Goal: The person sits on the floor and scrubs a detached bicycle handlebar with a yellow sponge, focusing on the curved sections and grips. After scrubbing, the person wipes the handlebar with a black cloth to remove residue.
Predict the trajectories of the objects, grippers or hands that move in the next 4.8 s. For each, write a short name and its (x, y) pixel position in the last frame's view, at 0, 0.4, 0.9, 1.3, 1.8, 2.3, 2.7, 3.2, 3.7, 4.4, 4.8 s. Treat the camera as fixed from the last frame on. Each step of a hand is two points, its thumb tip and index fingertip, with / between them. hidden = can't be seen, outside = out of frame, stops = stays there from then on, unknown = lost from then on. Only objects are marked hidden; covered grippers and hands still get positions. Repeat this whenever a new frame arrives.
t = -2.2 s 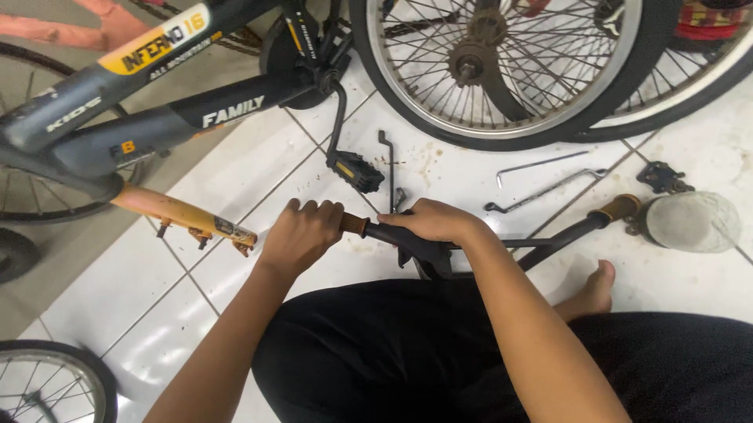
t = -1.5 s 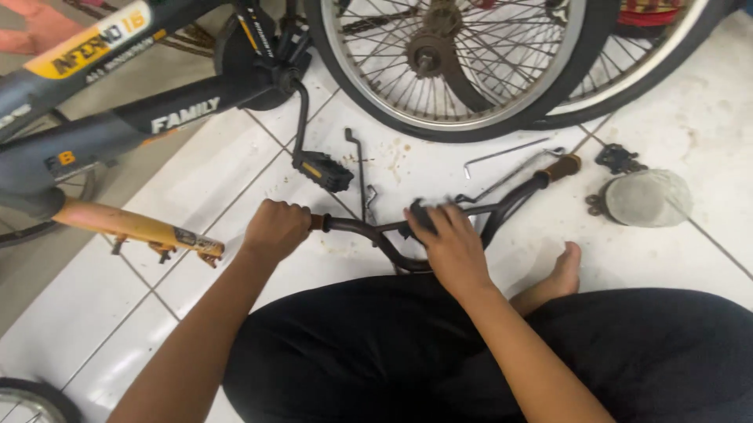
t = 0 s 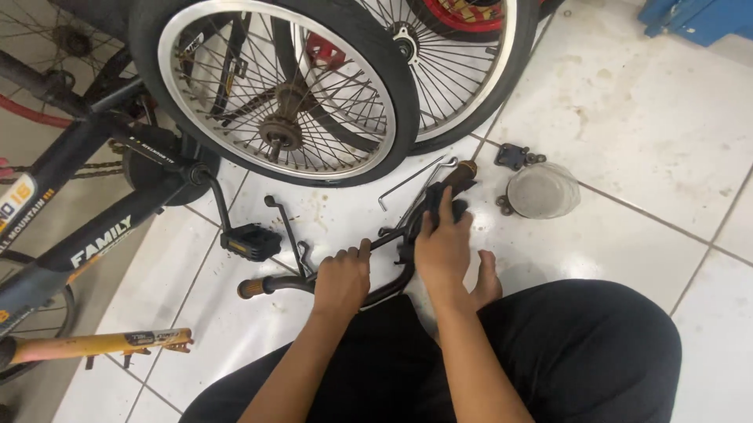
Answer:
black bicycle handlebar with brown grips: (374, 261) (380, 254) (379, 252) (363, 259) (358, 261) (354, 256) (356, 263) (356, 254) (350, 261) (332, 277) (338, 268)
black cloth: (431, 214) (447, 204) (426, 222) (410, 243) (417, 236) (405, 242) (402, 239) (391, 241) (372, 248) (353, 262) (367, 256)
left hand: (363, 261)/(364, 241) (365, 258)/(360, 243) (362, 258)/(360, 241) (375, 272)/(368, 257) (375, 296)/(374, 298) (370, 300)/(366, 296) (352, 288)/(338, 281) (352, 267)/(336, 261) (354, 271)/(340, 259) (338, 285)/(334, 266) (338, 284)/(335, 265)
right hand: (426, 213)/(449, 189) (462, 192)/(483, 181) (423, 215)/(435, 204) (413, 226)/(431, 212) (433, 206)/(440, 209) (415, 217)/(416, 212) (414, 223)/(420, 214) (402, 223)/(410, 211) (366, 243)/(366, 229) (347, 267)/(343, 256) (363, 254)/(363, 244)

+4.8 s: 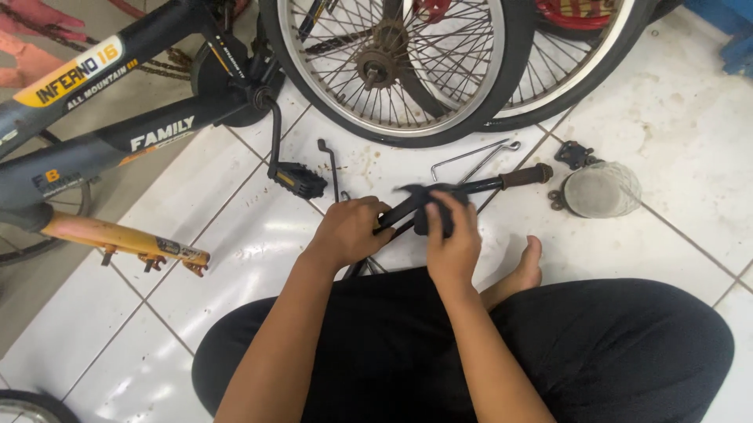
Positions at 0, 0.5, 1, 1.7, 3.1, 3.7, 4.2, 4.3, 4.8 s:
black bicycle handlebar with brown grips: (398, 214) (399, 210) (398, 207) (385, 215) (380, 214) (388, 212) (402, 207) (409, 206) (409, 200)
black cloth: (435, 206) (451, 214) (443, 216) (427, 203) (389, 221) (397, 206) (400, 207) (397, 203) (385, 194)
left hand: (391, 230)/(388, 214) (391, 224)/(386, 209) (391, 223)/(386, 209) (365, 242)/(363, 230) (379, 235)/(373, 216) (384, 219)/(365, 224) (410, 259)/(404, 257) (422, 258)/(425, 243) (415, 208)/(407, 166)
right hand: (432, 203)/(434, 193) (452, 208)/(455, 200) (445, 214)/(444, 202) (423, 202)/(422, 181) (395, 217)/(409, 195) (436, 187)/(419, 181) (431, 178)/(412, 182) (431, 184)/(412, 192) (412, 201)/(403, 195)

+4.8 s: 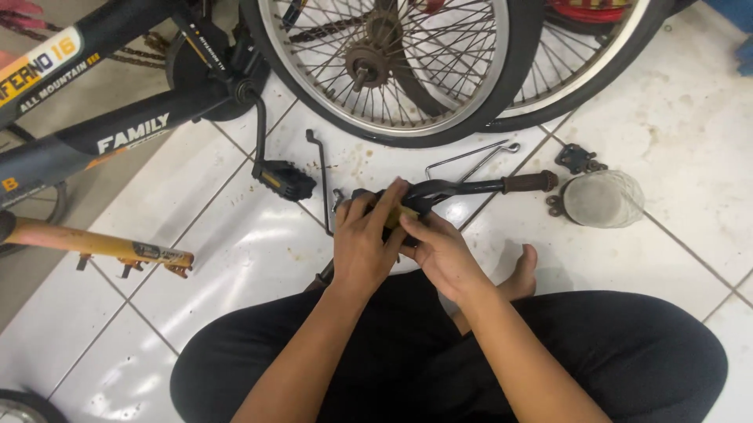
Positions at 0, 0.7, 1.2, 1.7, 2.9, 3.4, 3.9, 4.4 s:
black bicycle handlebar with brown grips: (400, 211) (410, 200) (422, 195) (426, 194) (414, 214) (415, 297) (380, 279) (393, 278)
black cloth: (374, 206) (393, 203) (395, 207) (399, 213) (401, 235) (387, 332) (345, 294) (374, 288)
yellow sponge: (398, 216) (391, 212) (587, 219) (609, 191) (598, 193) stops
left hand: (406, 220)/(398, 177) (388, 233)/(374, 169) (387, 233)/(389, 173) (391, 234)/(396, 177) (395, 258)/(392, 204) (362, 366)/(376, 275) (342, 281)/(341, 250) (371, 267)/(375, 246)
right hand: (403, 213)/(395, 204) (395, 218)/(407, 206) (608, 221)/(614, 225) (601, 190)/(620, 175) (425, 224)/(412, 212) (424, 309)/(394, 286) (460, 245)/(467, 290) (441, 267)/(455, 292)

